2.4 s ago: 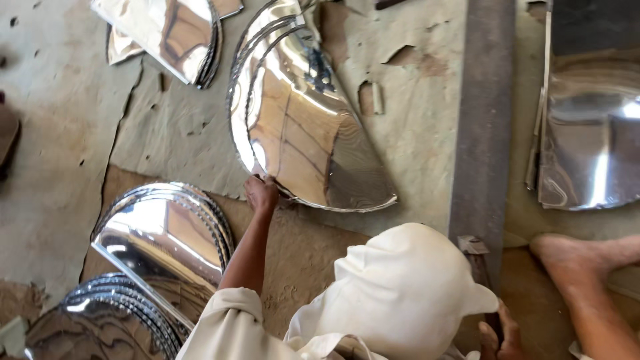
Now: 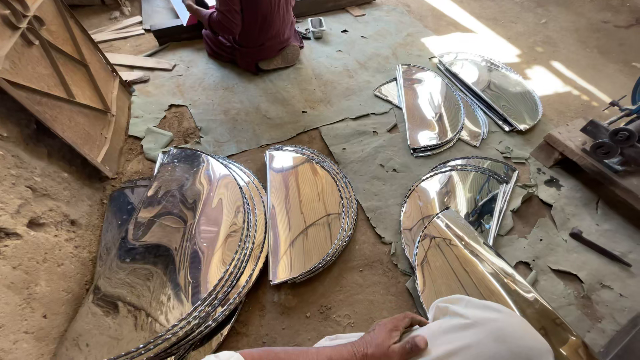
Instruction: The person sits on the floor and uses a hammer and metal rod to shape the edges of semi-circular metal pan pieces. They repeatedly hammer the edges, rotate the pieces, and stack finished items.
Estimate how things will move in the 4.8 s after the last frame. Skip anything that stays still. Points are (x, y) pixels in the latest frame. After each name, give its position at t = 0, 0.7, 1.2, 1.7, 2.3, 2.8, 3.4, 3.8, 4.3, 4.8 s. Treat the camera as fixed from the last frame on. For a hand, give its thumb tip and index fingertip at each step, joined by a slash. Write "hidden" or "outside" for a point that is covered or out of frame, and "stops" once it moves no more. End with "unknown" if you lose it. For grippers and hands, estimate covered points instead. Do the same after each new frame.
shiny semicircular metal piece: (475, 275) (475, 275) (475, 275) (475, 275) (521, 319) (498, 335) (499, 344) (490, 344) (494, 348) (498, 353)
left hand: (420, 332)/(421, 322) (425, 332)/(423, 324) (425, 331)/(426, 327) (422, 330)/(423, 320) (503, 299)/(507, 287) (514, 298)/(477, 278) (489, 300)/(452, 281) (482, 302)/(450, 284) stops

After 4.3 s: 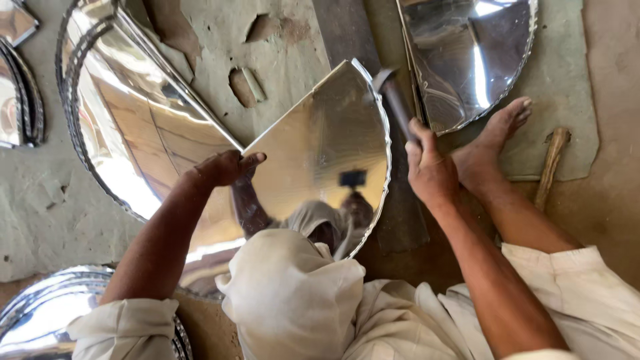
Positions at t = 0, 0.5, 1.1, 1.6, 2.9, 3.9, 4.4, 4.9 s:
metal-headed hammer with dark handle: (398, 108) (383, 74) (384, 71) (416, 84) (410, 120) (410, 160) (425, 176) (419, 191)
shiny semicircular metal piece: (305, 170) (309, 171) (304, 147) (302, 139) (297, 108) (287, 99) (274, 93) (265, 92)
left hand: (264, 155)/(244, 175) (262, 156)/(243, 174) (257, 154)/(244, 165) (251, 143)/(241, 155) (248, 128)/(247, 140) (257, 128)/(257, 143) (250, 121)/(250, 134) (246, 119)/(244, 130)
right hand: (414, 140)/(421, 118) (406, 101)/(410, 78) (397, 116)/(406, 92) (422, 132)/(429, 109) (425, 167)/(430, 147) (431, 195)/(439, 179) (435, 211)/(444, 192) (433, 232)/(442, 216)

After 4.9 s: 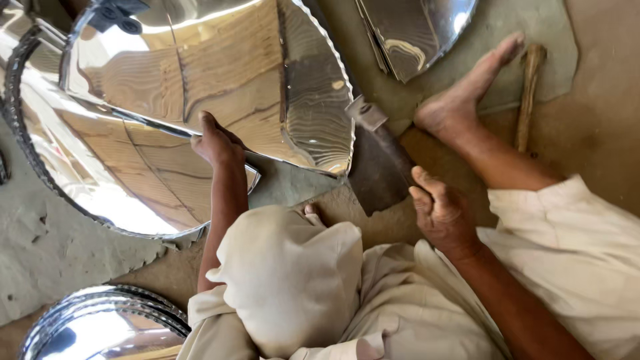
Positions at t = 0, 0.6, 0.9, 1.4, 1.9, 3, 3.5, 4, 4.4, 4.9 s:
metal-headed hammer with dark handle: (388, 146) (378, 198) (389, 202) (409, 199) (410, 185) (400, 192) (396, 200) (412, 197) (447, 166) (425, 141)
shiny semicircular metal piece: (220, 78) (222, 66) (199, 49) outside outside stops
shiny semicircular metal piece: (115, 160) (115, 160) (115, 160) (115, 160) (123, 157) (171, 92) (258, 89) (217, 86) (188, 88) (272, 147)
left hand: (203, 110)/(205, 122) (205, 111)/(209, 121) (188, 97)/(166, 103) outside (169, 219)/(156, 228) outside (239, 131)/(243, 140) (230, 123)/(230, 115) (67, 100)/(101, 104) (224, 141)/(208, 153)
right hand: (409, 184)/(415, 166) (411, 233)/(405, 211) (411, 245)/(411, 219) (439, 240)/(439, 211) (424, 215)/(427, 195) (412, 221)/(419, 201) (411, 234)/(416, 227) (423, 229)/(429, 238) (433, 216)/(432, 207) (429, 205)/(449, 173)

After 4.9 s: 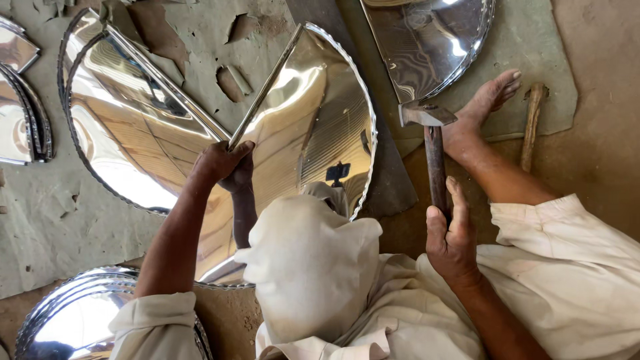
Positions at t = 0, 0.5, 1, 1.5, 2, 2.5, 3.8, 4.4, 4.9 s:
metal-headed hammer with dark handle: (434, 155) (399, 112) (377, 76) (345, 38) (363, 32) (372, 62) (382, 83) (401, 104) (413, 118)
shiny semicircular metal piece: (295, 150) (295, 144) (300, 152) (301, 147) (299, 132) (293, 117) (280, 97) (270, 93) (265, 94)
left hand: (250, 144)/(233, 154) (252, 146)/(236, 166) (254, 147)/(237, 163) (254, 150)/(238, 170) (239, 140)/(238, 157) (251, 141)/(246, 152) (243, 131)/(247, 145) (243, 128)/(246, 136) (239, 120)/(243, 132)
right hand: (434, 213)/(454, 185) (408, 160)/(418, 138) (392, 122)/(397, 101) (368, 76)/(369, 54) (379, 74)/(389, 44) (391, 90)/(407, 90) (398, 125)/(414, 120) (411, 138)/(430, 137) (417, 160)/(434, 158)

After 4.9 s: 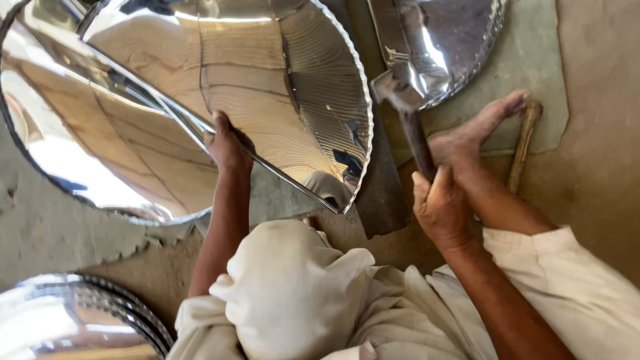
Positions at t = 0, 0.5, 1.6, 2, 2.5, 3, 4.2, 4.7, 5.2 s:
metal-headed hammer with dark handle: (412, 128) (411, 161) (387, 231) (392, 227) (409, 207) (412, 201) (398, 221) (401, 209) (441, 135)
shiny semicircular metal piece: (250, 85) (249, 83) (252, 11) outside (436, 6) stops
shiny semicircular metal piece: (90, 130) (90, 130) (90, 130) (90, 130) (106, 125) (82, 122) (259, 152) (278, 137) (279, 137)
left hand: (216, 110)/(222, 124) (212, 112)/(218, 120) (201, 70)/(207, 79) outside (143, 201)/(139, 213) (58, 181)/(96, 177) (253, 91)/(234, 102) (221, 118)/(215, 131) (220, 106)/(215, 123)
right hand: (413, 173)/(430, 172) (417, 212)/(435, 202) (402, 273)/(418, 265) (407, 265)/(423, 262) (412, 235)/(427, 230) (414, 230)/(429, 222) (408, 260)/(419, 255) (407, 247)/(414, 255) (418, 184)/(421, 181)

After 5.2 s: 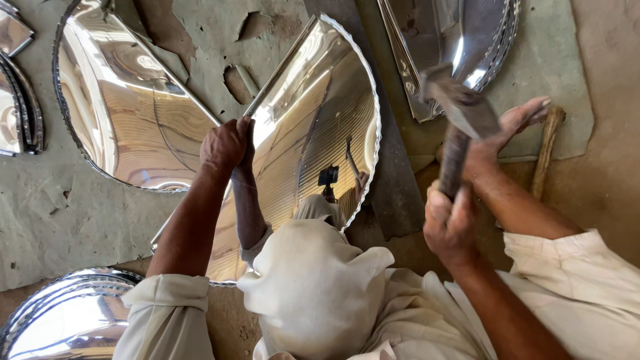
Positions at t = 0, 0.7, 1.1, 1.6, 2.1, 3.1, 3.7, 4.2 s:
metal-headed hammer with dark handle: (456, 140) (390, 84) (383, 20) (368, 4) (410, 38) (417, 87) (408, 108) (421, 109)
shiny semicircular metal piece: (300, 145) (298, 142) (292, 142) (298, 143) (308, 127) (293, 114) (278, 102) (271, 95)
left hand: (246, 118)/(241, 135) (241, 120)/(233, 137) (240, 117)/(231, 132) (242, 121)/(237, 135) (258, 142)/(252, 162) (246, 134)/(251, 140) (239, 131)/(244, 136) (231, 121)/(236, 127)
right hand: (433, 188)/(437, 186) (406, 120)/(420, 123) (389, 73)/(407, 76) (379, 44)/(396, 50) (411, 103)/(426, 103) (420, 140)/(439, 136) (419, 151)/(435, 144) (430, 157)/(448, 156)

